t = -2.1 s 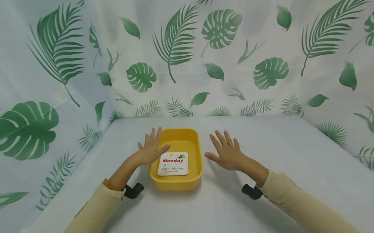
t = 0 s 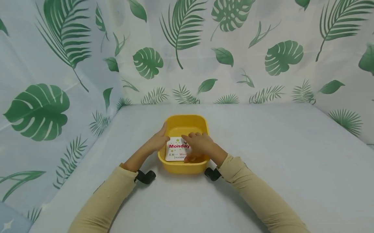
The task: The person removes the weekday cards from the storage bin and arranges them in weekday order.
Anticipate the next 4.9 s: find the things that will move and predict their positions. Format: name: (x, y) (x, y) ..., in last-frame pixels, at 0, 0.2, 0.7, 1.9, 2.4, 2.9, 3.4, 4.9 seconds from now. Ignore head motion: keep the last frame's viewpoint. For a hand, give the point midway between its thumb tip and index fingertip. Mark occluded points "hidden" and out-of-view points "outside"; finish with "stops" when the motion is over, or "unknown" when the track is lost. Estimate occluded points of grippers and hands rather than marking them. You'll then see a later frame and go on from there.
Monday card: (179, 149) (181, 147) (181, 144) (219, 114) (226, 125) (226, 131) (225, 133) (224, 137)
right hand: (189, 148) (190, 147) (192, 136) (237, 107) (242, 116) (240, 121) (239, 124) (237, 131)

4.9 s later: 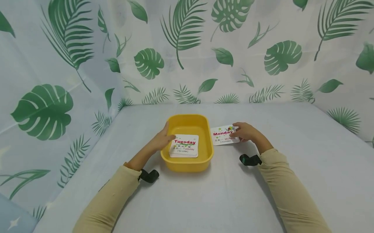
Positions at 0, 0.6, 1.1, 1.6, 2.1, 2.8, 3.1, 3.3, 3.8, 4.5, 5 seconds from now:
Tuesday card: (185, 146) (185, 146) (185, 146) (185, 146) (185, 146) (182, 146) (182, 147) (182, 147) (183, 143) (187, 129) (220, 116)
right hand: (237, 130) (238, 133) (235, 132) (219, 126) (194, 136) (195, 142) (194, 145) (194, 145) (194, 133) (201, 119) (236, 105)

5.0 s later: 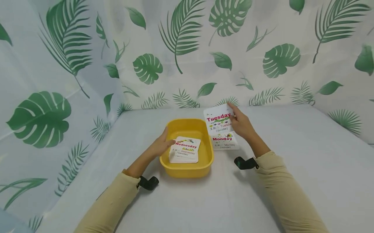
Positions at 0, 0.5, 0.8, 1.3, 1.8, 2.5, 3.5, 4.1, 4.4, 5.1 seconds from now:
Tuesday card: (220, 120) (240, 127) (244, 129) (250, 132) (251, 137) (252, 139) stops
right hand: (235, 109) (255, 116) (258, 118) (264, 121) (264, 130) (264, 135) (261, 137) (262, 138) (262, 138) (261, 135)

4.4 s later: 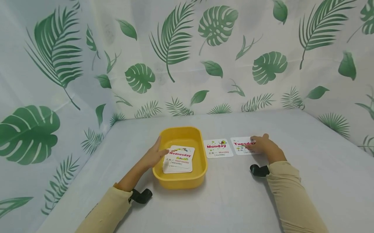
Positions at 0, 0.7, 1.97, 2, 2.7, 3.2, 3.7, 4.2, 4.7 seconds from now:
Wednesday card: (179, 157) (179, 157) (179, 157) (179, 157) (178, 160) (177, 162) (178, 159) (179, 152) (179, 148)
right hand: (255, 143) (254, 140) (209, 134) (206, 135) (191, 158) (189, 161) (188, 155) (191, 145) (193, 141)

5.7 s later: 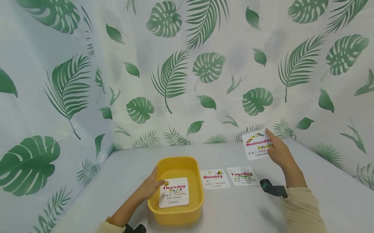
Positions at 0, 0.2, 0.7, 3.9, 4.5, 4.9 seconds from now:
Wednesday card: (258, 144) (263, 146) (268, 161) (269, 168) stops
right hand: (274, 136) (279, 139) (279, 153) (277, 164) (243, 161) (209, 161)

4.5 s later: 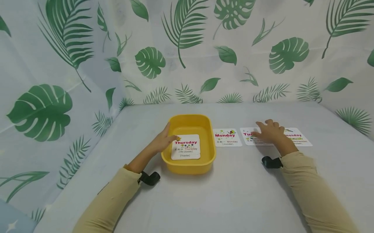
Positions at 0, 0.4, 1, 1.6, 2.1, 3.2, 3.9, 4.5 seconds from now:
Thursday card: (186, 146) (186, 146) (186, 146) (185, 145) (185, 142) (186, 140) (188, 135) (219, 129)
right hand: (260, 128) (224, 126) (196, 132) (197, 141) (194, 136) (197, 132) (200, 128) (231, 122)

